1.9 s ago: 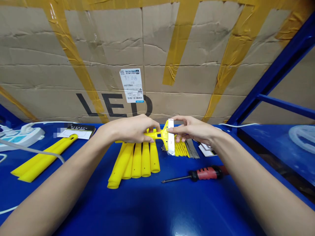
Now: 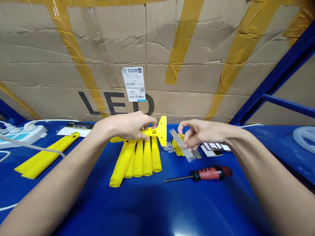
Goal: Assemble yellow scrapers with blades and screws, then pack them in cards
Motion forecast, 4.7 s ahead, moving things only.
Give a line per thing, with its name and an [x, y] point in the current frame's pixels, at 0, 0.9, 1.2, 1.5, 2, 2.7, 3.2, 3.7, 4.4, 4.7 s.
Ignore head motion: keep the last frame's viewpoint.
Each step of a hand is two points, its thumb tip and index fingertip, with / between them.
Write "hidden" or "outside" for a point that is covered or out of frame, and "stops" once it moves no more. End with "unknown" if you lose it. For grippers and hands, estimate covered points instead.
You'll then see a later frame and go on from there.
metal scraper blade: [182, 145] [172, 136] [171, 134] [171, 134] [171, 135] [171, 135] [170, 135] [169, 134] [173, 138] [173, 137]
yellow clamp plate: hidden hidden hidden hidden [188, 143] [188, 138] [186, 128] [188, 124] [168, 134] [169, 133]
left hand: [150, 138]/[150, 131] [155, 141]/[155, 137] [155, 140]/[156, 137] [155, 139]/[157, 134] [155, 139]/[158, 133] [155, 139]/[158, 133] [154, 139]/[157, 132] [153, 139]/[157, 133] [154, 138]/[153, 136] [154, 137]/[156, 134]
right hand: [183, 150]/[180, 135] [163, 135]/[168, 131] [162, 130]/[164, 124] [172, 122]/[175, 127] [189, 148]/[185, 139] [194, 141]/[185, 127] [187, 130]/[190, 128] [183, 123]/[190, 121] [167, 136]/[169, 117] [165, 134]/[166, 120]

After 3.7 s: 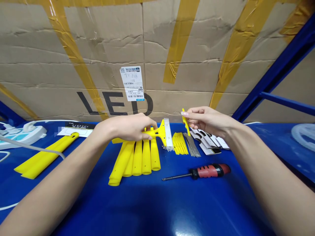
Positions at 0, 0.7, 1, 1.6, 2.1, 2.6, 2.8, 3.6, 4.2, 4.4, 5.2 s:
yellow scraper handle: [149, 133] [149, 133] [150, 131] [149, 129] [148, 129] [143, 128] [143, 128] [143, 131] stops
metal scraper blade: [168, 133] [171, 137] [171, 136] [168, 134] [167, 135] [160, 133] [160, 133] [158, 139] [156, 138] [154, 135] [156, 137]
yellow clamp plate: [186, 122] [166, 133] [167, 132] [164, 131] [163, 132] [156, 132] [156, 132] [154, 137] [152, 134] [150, 133] [151, 135]
small metal nut: hidden hidden hidden hidden hidden hidden hidden [159, 126] [154, 125] [152, 125] [154, 128]
left hand: [152, 137]/[155, 131] [152, 137]/[151, 135] [153, 136]/[155, 133] [164, 135]/[151, 138] [163, 134]/[150, 139] [154, 131]/[146, 136] [155, 132]/[146, 136] [154, 135]/[143, 139] [152, 132]/[141, 137] [149, 132]/[137, 136] [151, 135]/[140, 139]
right hand: [181, 121]/[188, 119] [165, 135]/[168, 116] [163, 133]/[165, 119] [162, 136]/[166, 129] [162, 139]/[165, 130] [172, 139]/[170, 138] [173, 140]/[171, 140] [163, 126]/[167, 129] [164, 134]/[161, 136] [168, 128]/[170, 128] [169, 140]/[168, 140]

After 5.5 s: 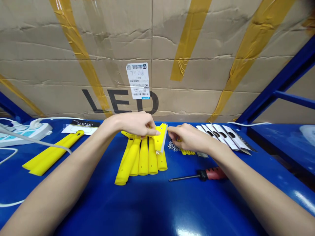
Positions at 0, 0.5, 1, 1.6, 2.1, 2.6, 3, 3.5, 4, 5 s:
yellow scraper handle: [149, 131] [149, 132] [144, 130] [140, 130] [139, 129] [139, 129] [140, 130] [151, 131] [156, 129] [156, 128]
metal scraper blade: [164, 138] [165, 139] [162, 134] hidden hidden hidden hidden [172, 137] [176, 134] [176, 125]
yellow clamp plate: [160, 137] [161, 138] [159, 131] [158, 127] [159, 127] [160, 125] [161, 128] [168, 134] [171, 132] [171, 125]
small metal nut: [162, 128] [163, 129] [160, 122] [159, 121] [159, 120] [160, 118] [162, 119] hidden hidden hidden
small metal nut: hidden [174, 135] [161, 133] [159, 133] hidden hidden hidden [166, 139] [170, 139] hidden
left hand: [159, 137]/[148, 140] [161, 138]/[149, 140] [158, 129]/[146, 134] [156, 128]/[144, 135] [155, 127]/[145, 134] [156, 125]/[145, 134] [159, 127]/[150, 135] [168, 134]/[157, 138] [167, 134]/[163, 127] [152, 133]/[170, 131]
right hand: [177, 140]/[175, 139] [177, 135]/[179, 134] [165, 131]/[168, 139] [165, 135]/[165, 141] [168, 137]/[166, 141] [169, 135]/[164, 136] [167, 132]/[162, 134] [167, 126]/[170, 129] [169, 129]/[174, 128] [176, 113]/[172, 118]

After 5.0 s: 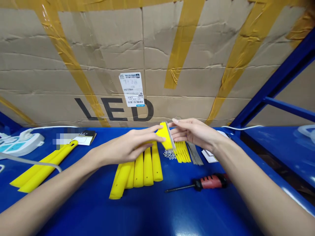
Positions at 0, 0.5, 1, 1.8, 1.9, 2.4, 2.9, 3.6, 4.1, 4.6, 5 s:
yellow scraper handle: [150, 139] [132, 143] [128, 142] [132, 146] [132, 147] [132, 147] [131, 149] [129, 148] [128, 147] [132, 153] [131, 154]
metal scraper blade: [170, 136] [158, 122] [155, 122] [159, 123] [160, 123] [159, 126] [159, 129] [157, 128] [157, 127] [162, 133] [165, 134]
small metal screw: hidden hidden [172, 129] [163, 135] [163, 136] hidden hidden hidden hidden hidden hidden
small metal screw: hidden hidden hidden hidden hidden hidden hidden hidden [167, 144] [158, 134] [159, 135]
left hand: [147, 144]/[164, 142] [146, 132]/[149, 124] [139, 133]/[148, 123] [148, 136]/[153, 126] [148, 137]/[152, 128] [148, 136]/[152, 126] [149, 138]/[153, 129] [147, 137]/[150, 128] [147, 137]/[150, 128] [153, 143]/[156, 134] [155, 146]/[158, 136]
right hand: [170, 123]/[166, 128] [171, 146]/[166, 142] [172, 132]/[176, 130] [165, 134]/[170, 128] [163, 135]/[169, 125] [174, 131]/[175, 127] [176, 145]/[171, 144] [171, 146]/[168, 146] [172, 147]/[167, 147] [165, 134]/[169, 136] [162, 135]/[168, 131]

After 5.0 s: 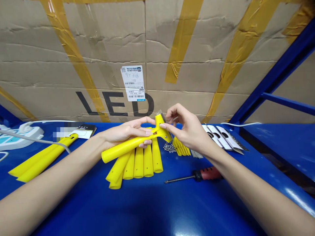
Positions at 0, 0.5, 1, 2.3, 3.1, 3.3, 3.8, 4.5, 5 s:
yellow scraper handle: [132, 143] [134, 144] [135, 145] [136, 143] [134, 142] [134, 142] [136, 144] [141, 158] [135, 158]
red and black screwdriver: [202, 174] [202, 174] [202, 174] [207, 168] [199, 143] [198, 144] [198, 146] [201, 136] [193, 133]
left hand: [155, 134]/[158, 126] [156, 135]/[160, 127] [157, 135]/[161, 127] [155, 133]/[159, 126] [155, 131]/[156, 124] [155, 132]/[157, 125] [158, 133]/[157, 124] [163, 138]/[155, 128] [157, 137]/[147, 127]
right hand: [163, 125]/[168, 121] [161, 126]/[167, 118] [162, 127]/[167, 115] [204, 176]/[199, 169] [196, 146]/[188, 139] [195, 146]/[187, 140] [198, 150]/[190, 137] [210, 136]/[211, 133] [207, 127]/[207, 125]

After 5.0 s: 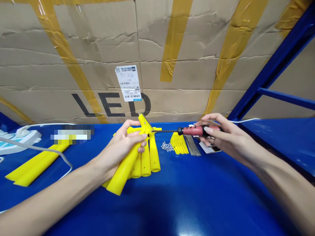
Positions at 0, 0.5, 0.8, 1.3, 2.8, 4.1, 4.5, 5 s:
right hand: [202, 124]/[202, 122] [204, 119]/[205, 125] [203, 120]/[204, 126] [203, 124]/[200, 121] [204, 123]/[202, 124] [196, 133]/[195, 127] [193, 128]/[193, 132] [201, 121]/[200, 128]

